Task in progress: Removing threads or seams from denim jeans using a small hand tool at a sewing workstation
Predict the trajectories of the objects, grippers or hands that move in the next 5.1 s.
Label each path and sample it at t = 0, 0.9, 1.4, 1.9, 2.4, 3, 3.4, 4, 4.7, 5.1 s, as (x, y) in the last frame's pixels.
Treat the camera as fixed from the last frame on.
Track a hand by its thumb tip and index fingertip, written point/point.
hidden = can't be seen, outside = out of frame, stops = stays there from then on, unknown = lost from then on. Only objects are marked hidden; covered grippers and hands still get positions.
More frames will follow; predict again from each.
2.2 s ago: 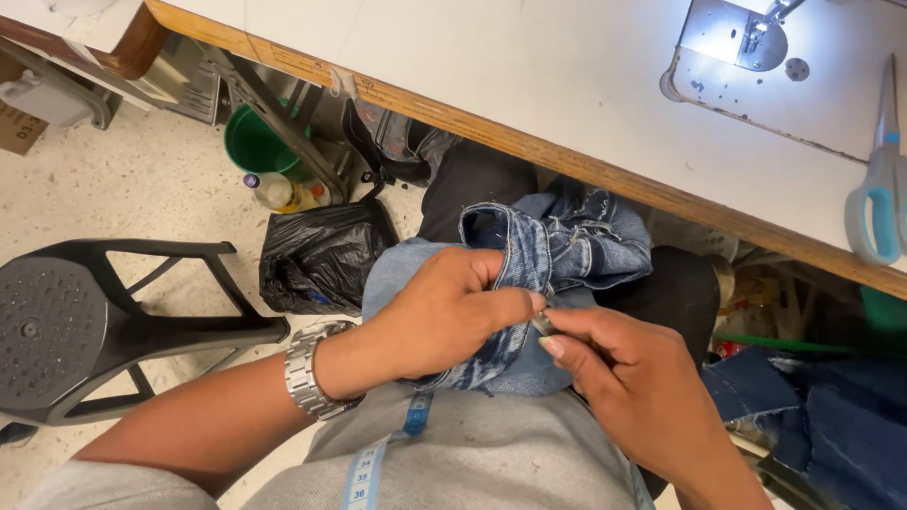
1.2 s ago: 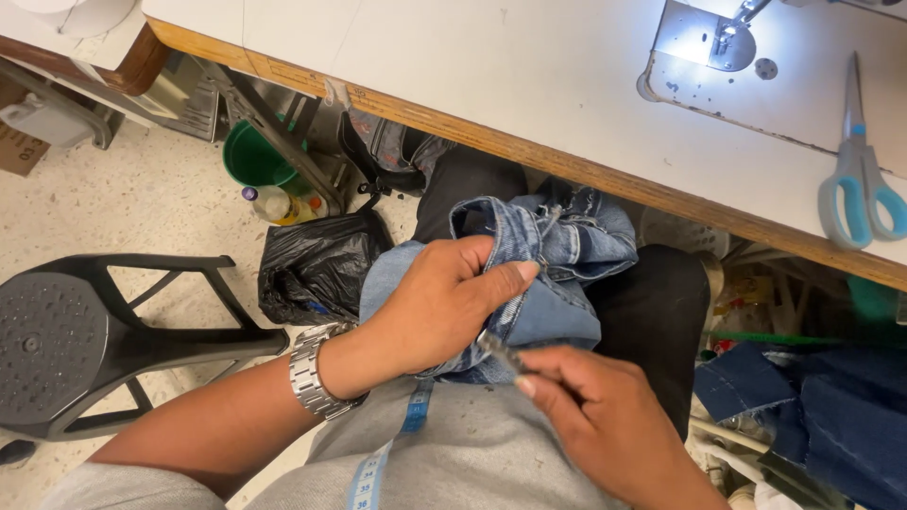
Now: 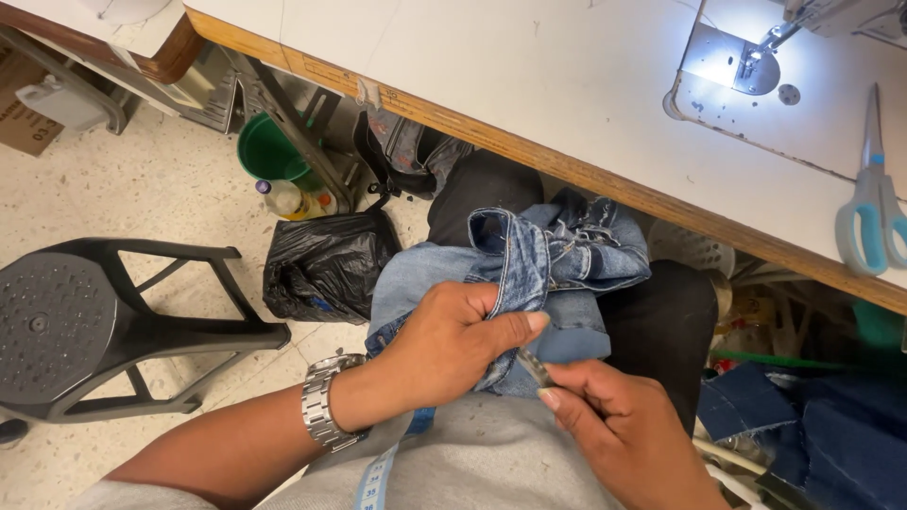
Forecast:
blue denim jeans: (520, 283) (504, 284) (510, 296) (503, 291) (498, 296) (504, 291) (505, 286) (501, 305) (498, 306) (501, 296)
small metal blade tool: (540, 373) (521, 368) (528, 402) (523, 379) (524, 399) (519, 389) (517, 382) (536, 416) (535, 427) (524, 399)
left hand: (541, 316)/(481, 339) (509, 344)/(477, 364) (513, 336)/(478, 363) (508, 306)/(472, 336) (506, 363)/(461, 385) (512, 331)/(467, 357) (510, 330)/(475, 357) (524, 362)/(468, 385) (523, 350)/(468, 383) (515, 390)/(480, 403)
right hand: (546, 392)/(539, 376) (526, 382)/(516, 367) (536, 423)/(523, 409) (532, 408)/(521, 393) (525, 417)/(518, 402) (525, 413)/(522, 387) (518, 396)/(513, 378) (541, 436)/(527, 421) (540, 451)/(527, 434) (528, 419)/(522, 401)

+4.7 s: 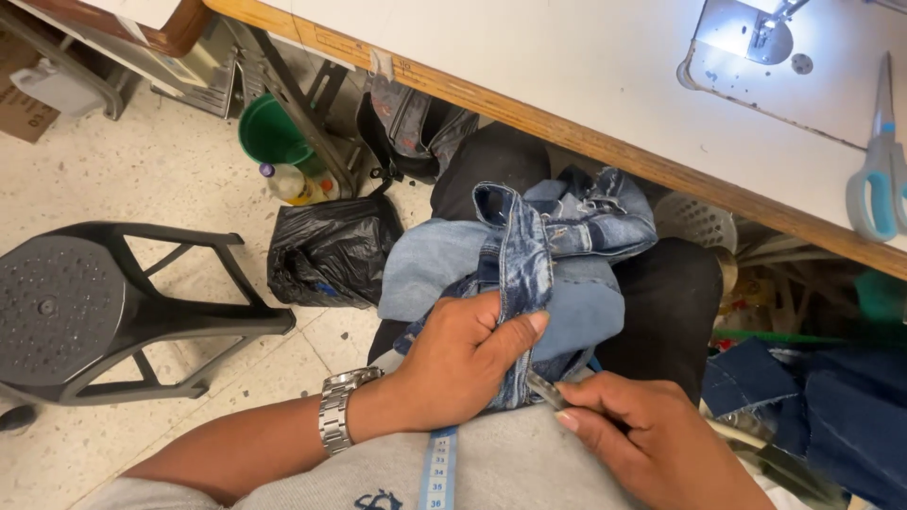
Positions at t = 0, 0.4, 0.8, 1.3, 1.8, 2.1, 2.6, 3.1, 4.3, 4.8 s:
blue denim jeans: (517, 273) (519, 264) (520, 269) (519, 270) (518, 261) (514, 246) (509, 234) (511, 235) (509, 262) (507, 261)
small metal blade tool: (551, 394) (541, 367) (535, 381) (534, 383) hidden hidden hidden hidden hidden hidden
left hand: (542, 316)/(488, 349) (534, 356)/(500, 369) (539, 353)/(476, 375) (531, 341)/(477, 367) (518, 359)/(501, 343) (507, 359)/(535, 292) (479, 348)/(512, 293) (474, 372)/(523, 287) (489, 393)/(535, 280) (490, 390)/(533, 316)
right hand: (558, 416)/(543, 402) (546, 385)/(538, 369) (545, 399)/(536, 388) (543, 400)/(536, 372) (572, 363)/(565, 337) (572, 299)/(571, 295) (541, 301)/(536, 313) (546, 301)/(548, 279) (544, 286)/(535, 245) (544, 306)/(546, 311)

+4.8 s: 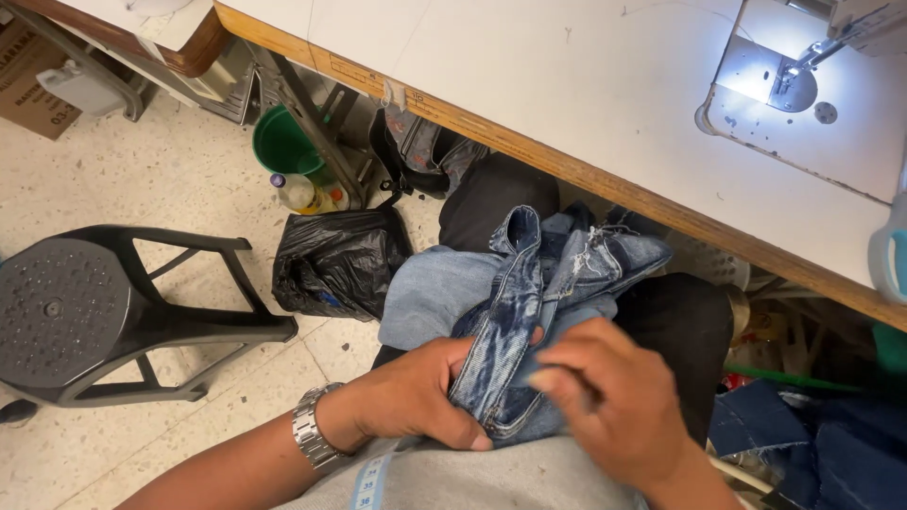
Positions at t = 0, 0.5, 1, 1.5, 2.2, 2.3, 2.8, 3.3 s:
small metal blade tool: hidden (585, 394) (620, 357) (594, 359) (609, 353) (604, 351) (584, 362) (662, 345)
left hand: (489, 448)/(537, 366) (495, 366)/(494, 375) (536, 366)/(555, 324) (520, 343)/(495, 355) (491, 324)/(479, 310) (506, 341)/(507, 336) (520, 330)/(527, 351) (507, 338)/(521, 361)
right hand: (549, 363)/(551, 365) (544, 393)/(542, 363) (582, 344)/(578, 321) (532, 362)/(541, 329) (539, 350)/(546, 331) (538, 353)/(544, 334) (570, 375)/(575, 350) (633, 338)/(630, 355)

